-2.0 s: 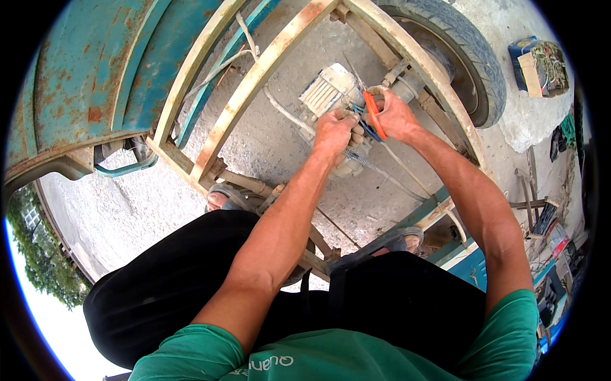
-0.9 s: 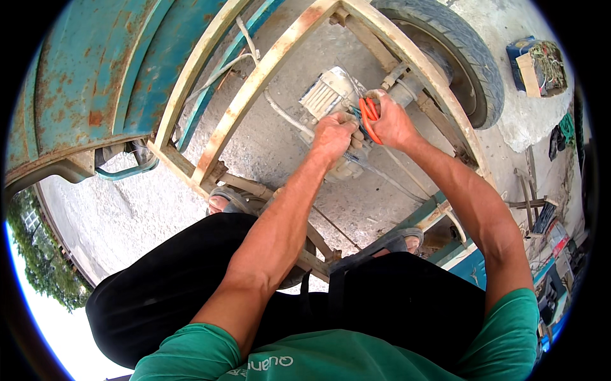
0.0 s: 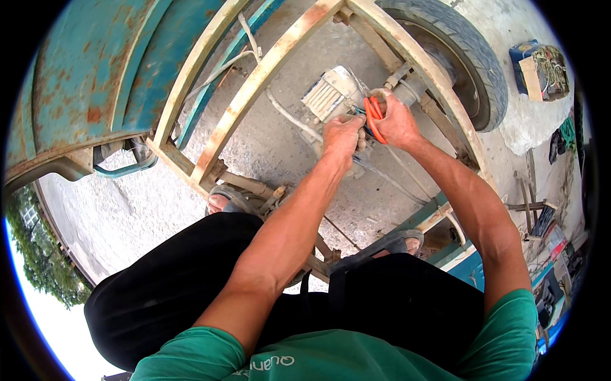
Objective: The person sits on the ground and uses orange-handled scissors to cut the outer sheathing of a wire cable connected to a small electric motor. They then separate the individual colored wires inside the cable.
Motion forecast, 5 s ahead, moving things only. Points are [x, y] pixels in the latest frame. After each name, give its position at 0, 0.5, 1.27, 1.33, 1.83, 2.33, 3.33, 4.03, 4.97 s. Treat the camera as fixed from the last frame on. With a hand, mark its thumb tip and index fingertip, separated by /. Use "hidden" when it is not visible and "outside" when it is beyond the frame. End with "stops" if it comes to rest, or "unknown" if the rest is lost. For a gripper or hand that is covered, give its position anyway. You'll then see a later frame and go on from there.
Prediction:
orange-handled scissors: [368, 103] [369, 106] [377, 103] [376, 101] [381, 101] [381, 105] [386, 99] [384, 102] [380, 97]
left hand: [361, 116]/[361, 123] [360, 113]/[358, 118] [364, 116]/[362, 120] [364, 116]/[362, 118] [357, 112]/[361, 116] [354, 115]/[360, 121] [348, 110]/[358, 121] stops
right hand: [365, 116]/[375, 96] [367, 120]/[373, 98] [373, 113]/[385, 97] [373, 113]/[385, 96] [370, 114]/[388, 100] [369, 118]/[388, 101] [373, 112]/[392, 100] [370, 115]/[390, 100] [379, 108]/[389, 93]

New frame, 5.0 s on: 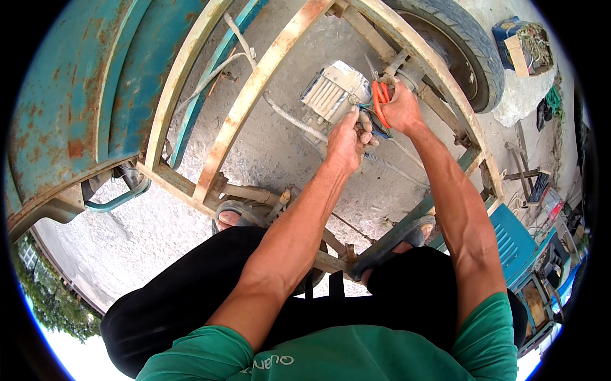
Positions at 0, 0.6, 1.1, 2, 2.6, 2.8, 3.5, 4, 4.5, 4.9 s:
orange-handled scissors: [377, 89] [372, 92] [373, 92] [373, 103] [379, 102] [380, 99] [382, 95] stops
left hand: [352, 106]/[363, 118] [354, 110]/[360, 118] [353, 105]/[346, 106] [359, 99]/[352, 92] [328, 77]/[317, 63] [330, 100]/[314, 70] [307, 69]/[304, 70] [323, 82]/[310, 73] [350, 92]/[322, 57] [348, 92]/[323, 56]
right hand: [378, 100]/[385, 83] [372, 103]/[380, 86] [370, 103]/[380, 85] [364, 117]/[373, 98] [367, 114]/[378, 98] [368, 111]/[378, 97] [370, 107]/[381, 94] stops

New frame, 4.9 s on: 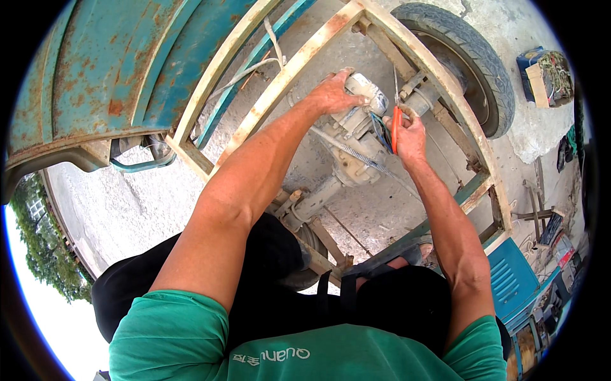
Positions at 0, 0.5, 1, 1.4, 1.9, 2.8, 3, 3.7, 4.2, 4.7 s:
orange-handled scissors: [396, 109] [396, 109] [395, 109] [402, 120] [408, 144] [398, 143] [396, 142] [395, 141] [398, 145] [406, 145]
left hand: [367, 104]/[349, 70] [367, 104]/[350, 70] [367, 104]/[349, 69] [371, 114]/[346, 73] [368, 121]/[344, 75] stops
right hand: [383, 119]/[398, 108] [384, 119]/[398, 108] [384, 119]/[397, 108] [390, 128]/[404, 113] [402, 143]/[408, 157] [387, 137]/[396, 157] [385, 137]/[395, 158] [377, 132]/[391, 158] [384, 146]/[396, 164] [392, 151]/[411, 162]

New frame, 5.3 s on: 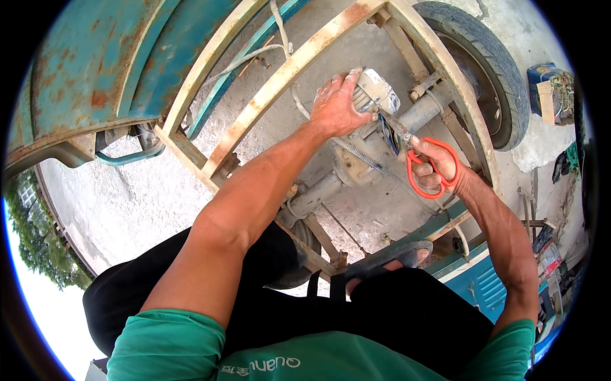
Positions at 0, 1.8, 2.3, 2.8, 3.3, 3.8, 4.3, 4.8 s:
orange-handled scissors: [413, 146] [404, 147] [407, 142] [436, 113] [396, 106] stops
right hand: [414, 134]/[402, 161] [388, 142]/[399, 167] [394, 140]/[409, 167] [418, 117]/[430, 131] [385, 115]/[397, 92] [384, 109]/[396, 95] [383, 107]/[398, 97] [379, 107]/[396, 101]

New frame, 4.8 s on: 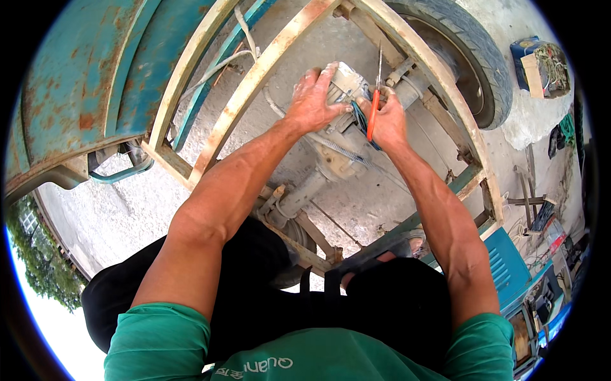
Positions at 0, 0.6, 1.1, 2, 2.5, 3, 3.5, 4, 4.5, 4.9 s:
right hand: [357, 100]/[375, 92] [359, 105]/[377, 90] [359, 104]/[380, 92] [358, 101]/[378, 86] [356, 103]/[380, 86] [362, 111]/[373, 89] [365, 105]/[378, 84] [366, 110]/[376, 88] [364, 113]/[371, 92] [371, 105]/[374, 89]

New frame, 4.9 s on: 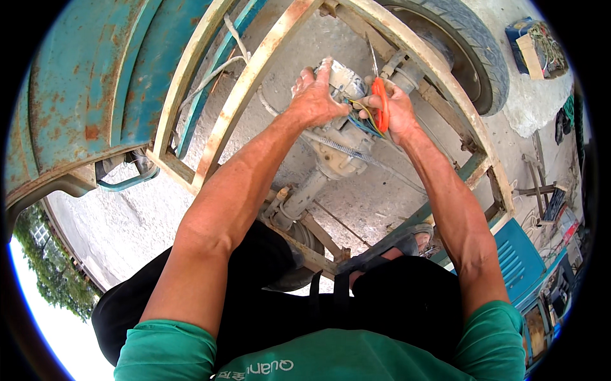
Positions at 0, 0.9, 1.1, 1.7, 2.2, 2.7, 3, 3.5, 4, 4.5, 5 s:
orange-handled scissors: [378, 85] [370, 85] [362, 95] [366, 89] [371, 87] [368, 86] [362, 90] [369, 85] [367, 88] [373, 88] [373, 86]
right hand: [365, 99]/[369, 84] [359, 106]/[368, 86] [353, 116]/[366, 88] [359, 111]/[365, 88] [361, 107]/[363, 88] [361, 107]/[363, 88] [352, 108]/[365, 80] [357, 100]/[369, 80] [359, 104]/[370, 79] [357, 100]/[378, 78] [357, 100]/[377, 77]

